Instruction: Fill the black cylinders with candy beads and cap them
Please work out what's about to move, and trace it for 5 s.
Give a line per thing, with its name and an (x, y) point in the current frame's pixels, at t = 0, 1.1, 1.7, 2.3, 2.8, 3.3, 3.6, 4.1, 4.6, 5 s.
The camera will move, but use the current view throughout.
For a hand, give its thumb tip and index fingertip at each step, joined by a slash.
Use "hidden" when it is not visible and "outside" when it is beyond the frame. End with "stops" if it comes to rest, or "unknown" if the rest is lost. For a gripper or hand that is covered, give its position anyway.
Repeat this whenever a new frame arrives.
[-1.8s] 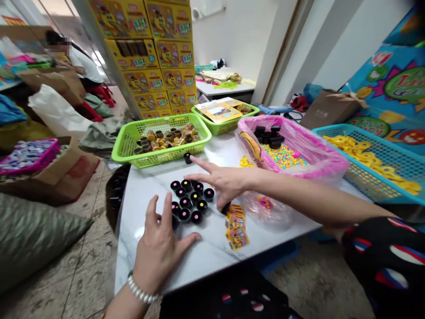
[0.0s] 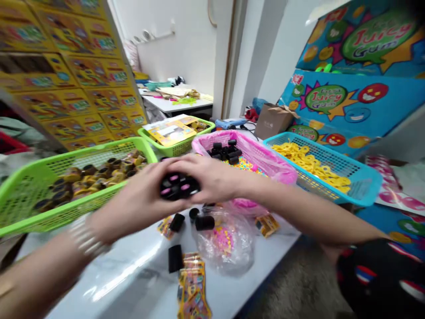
bunch of black cylinders with pink and yellow plugs: (178, 185) (244, 169) stops
handful of black cylinders: hidden (220, 148) (216, 148) (220, 149) (221, 145) (225, 148) (215, 143) (129, 222) (139, 237) (133, 241)
handful of black cylinders: hidden (229, 144) (226, 146) (228, 147) (231, 143) (229, 144) (226, 148) (225, 154) (221, 143) (166, 218)
right hand: (186, 203)/(166, 172) (227, 153)/(231, 150) (225, 160)/(227, 151) (227, 150)/(230, 147) (233, 142)/(236, 138) (230, 146)/(235, 143) (228, 153)/(228, 149) (226, 159)/(225, 152) (213, 158)/(213, 147) (158, 237)/(160, 211)

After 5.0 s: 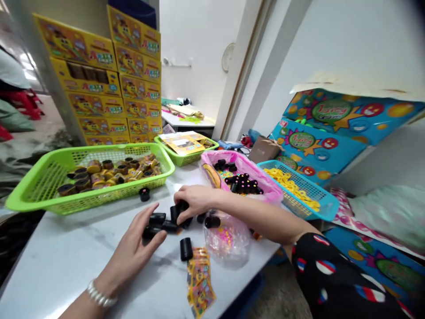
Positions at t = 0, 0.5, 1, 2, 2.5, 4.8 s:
handful of black cylinders: (222, 166) (220, 166) (218, 165) (202, 184) (186, 201) (180, 221)
left hand: (163, 230)/(159, 205) (162, 232)/(161, 204) (164, 229)/(162, 205) (162, 229)/(162, 207) (166, 230)/(164, 205) (154, 225)/(160, 210)

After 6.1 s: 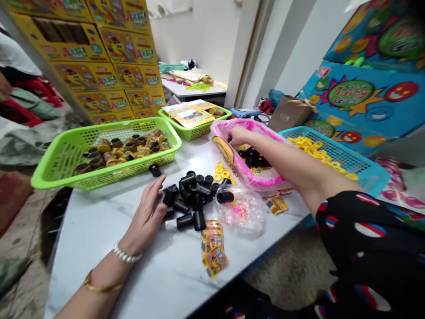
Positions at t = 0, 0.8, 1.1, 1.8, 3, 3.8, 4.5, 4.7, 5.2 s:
black cylinder: hidden (196, 283) (188, 289) (181, 285) (184, 285) (185, 277) stops
left hand: (165, 203)/(166, 176) (192, 296)/(186, 262) (195, 300)/(185, 271) (187, 297)/(180, 275) (190, 294)/(181, 275) (189, 287)/(180, 268) (191, 293)/(183, 274) stops

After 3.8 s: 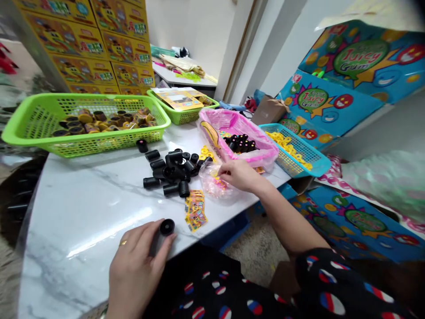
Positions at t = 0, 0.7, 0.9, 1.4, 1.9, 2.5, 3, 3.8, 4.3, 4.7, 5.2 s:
black cylinder: (167, 228) (167, 231) (168, 230) (168, 229) (165, 232) (165, 233) (164, 234) (167, 230) (167, 237) (237, 127) hidden
small yellow plug: hidden hidden hidden hidden (169, 228) (168, 230) (167, 231) (166, 234) (166, 236) (237, 126) hidden
left hand: (170, 236)/(163, 222) (172, 239)/(165, 225) (171, 239)/(164, 225) (169, 238)/(164, 225) (167, 240)/(164, 227) (166, 240)/(167, 226) (166, 241)/(165, 224) (169, 223)/(161, 225) (152, 215)/(155, 222) (171, 209)/(166, 201) (173, 202)/(171, 187)
right hand: (220, 175)/(218, 178) (224, 180)/(219, 182) (223, 179)/(219, 181) (226, 174)/(225, 175) (169, 231)/(171, 229) (165, 230)/(173, 224) (167, 229)/(174, 223) (166, 236)/(159, 227) (170, 245)/(162, 231) (233, 135)/(233, 125) (223, 178)/(221, 180)

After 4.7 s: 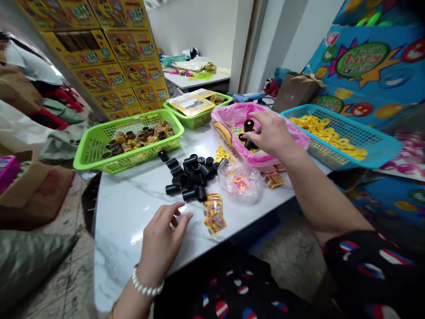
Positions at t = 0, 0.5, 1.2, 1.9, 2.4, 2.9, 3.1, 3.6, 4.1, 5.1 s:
black cylinder: (189, 195) (190, 203) (183, 234) (182, 237) (183, 237) (182, 236) (182, 235) (181, 237) (180, 239) (177, 241)
small yellow plug: hidden hidden hidden hidden (175, 241) (172, 212) (172, 212) (170, 227) (167, 244) (162, 252)
left hand: (190, 216)/(185, 208) (192, 208)/(189, 193) (185, 239)/(182, 227) (186, 240)/(186, 231) (186, 244)/(186, 229) (170, 239)/(175, 221) (183, 242)/(182, 222) (184, 246)/(177, 233) (180, 248)/(177, 238) (179, 247)/(178, 238)
right hand: (245, 135)/(245, 124) (242, 180)/(240, 182) (179, 238)/(188, 235) (171, 239)/(184, 228) (175, 234)/(187, 228) (191, 241)/(185, 230) (194, 228)/(184, 226) (179, 207)/(178, 210) (174, 239)/(180, 232) (172, 242)/(175, 239)

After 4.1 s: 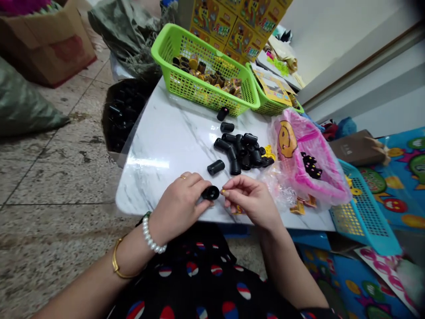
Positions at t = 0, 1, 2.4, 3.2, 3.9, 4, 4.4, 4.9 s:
small yellow plug: (222, 191) (210, 195) hidden (223, 191) (213, 193) (213, 191) (214, 191) hidden
left hand: (212, 201)/(213, 191) (212, 199)/(213, 191) (211, 195)/(215, 186) (209, 196)/(212, 191) (208, 197)/(214, 189) (208, 197)/(214, 189) (215, 198)/(215, 194) (222, 194)/(221, 189)
right hand: (224, 192)/(224, 188) (214, 191)/(214, 191) (229, 192)/(224, 192) (221, 195)/(221, 193) (215, 193)/(215, 191) (215, 191)/(217, 189) (214, 189)/(218, 187) (219, 193)/(219, 187)

